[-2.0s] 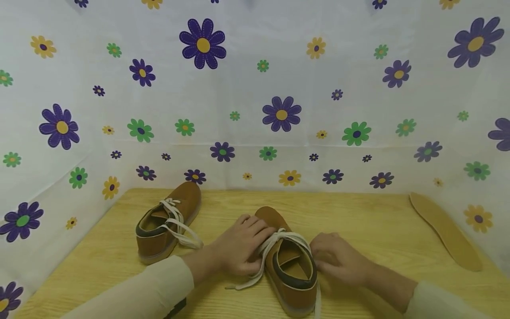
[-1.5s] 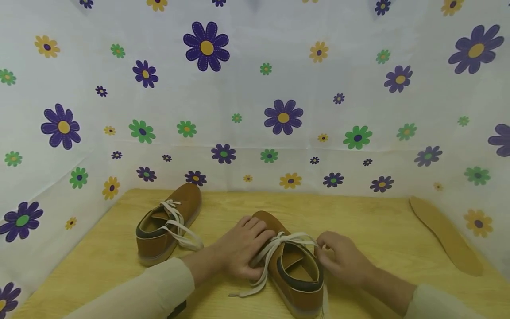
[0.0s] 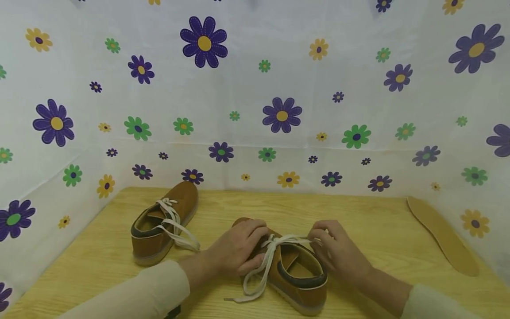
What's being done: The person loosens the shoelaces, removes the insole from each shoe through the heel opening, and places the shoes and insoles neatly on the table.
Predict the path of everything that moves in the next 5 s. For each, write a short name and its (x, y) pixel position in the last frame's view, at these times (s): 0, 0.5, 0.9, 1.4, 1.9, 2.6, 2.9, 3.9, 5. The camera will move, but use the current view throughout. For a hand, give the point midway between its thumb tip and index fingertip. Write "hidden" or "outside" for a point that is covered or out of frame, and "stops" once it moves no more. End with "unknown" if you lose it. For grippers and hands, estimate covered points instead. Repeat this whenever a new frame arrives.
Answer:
left hand: (260, 237) (268, 247) (269, 247) (269, 247) (268, 247) stops
right hand: (299, 236) (295, 241) (300, 242) (304, 243) (306, 245) (308, 246) (307, 246) (307, 248) (295, 244)

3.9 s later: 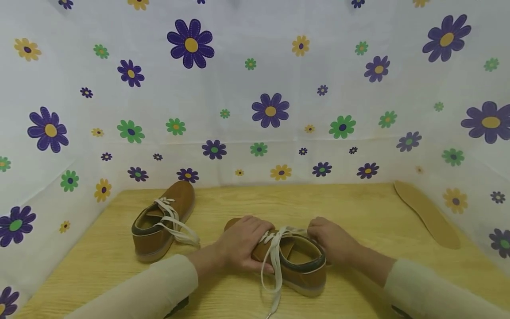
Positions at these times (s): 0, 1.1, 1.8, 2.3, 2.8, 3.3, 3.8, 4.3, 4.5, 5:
right hand: (300, 236) (290, 233) (294, 234) (298, 233) (296, 234) (301, 236) (300, 236) (293, 233) (289, 233) (290, 237)

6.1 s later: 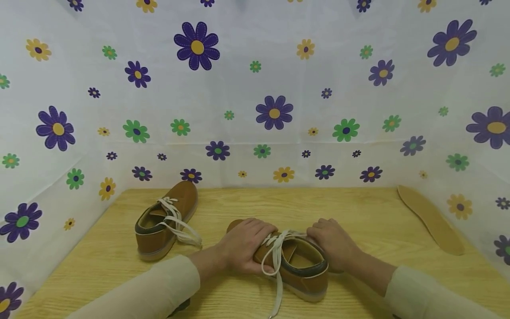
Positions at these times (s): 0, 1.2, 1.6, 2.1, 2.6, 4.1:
right hand: (297, 236) (305, 236) (308, 236) (312, 236) (312, 235) (294, 235)

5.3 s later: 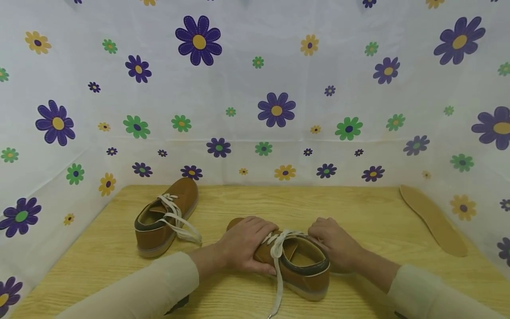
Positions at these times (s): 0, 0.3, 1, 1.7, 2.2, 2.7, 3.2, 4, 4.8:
right hand: (299, 237) (298, 237) (299, 235) (300, 236) (300, 237) (302, 236) (303, 238) (303, 227) (286, 238)

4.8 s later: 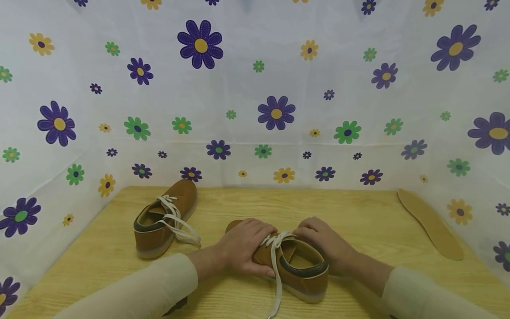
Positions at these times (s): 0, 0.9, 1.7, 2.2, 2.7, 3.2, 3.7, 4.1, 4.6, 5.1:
right hand: (284, 239) (287, 235) (288, 234) (287, 235) (288, 234) (289, 234) (290, 234) (291, 237) (293, 241) (296, 244)

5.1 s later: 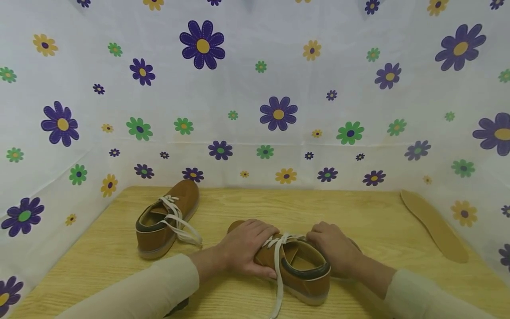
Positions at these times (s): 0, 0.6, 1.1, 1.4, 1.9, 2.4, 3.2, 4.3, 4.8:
right hand: (298, 245) (298, 246) (301, 246) (306, 246) (307, 246) (317, 242) (308, 236) (280, 221) (269, 240)

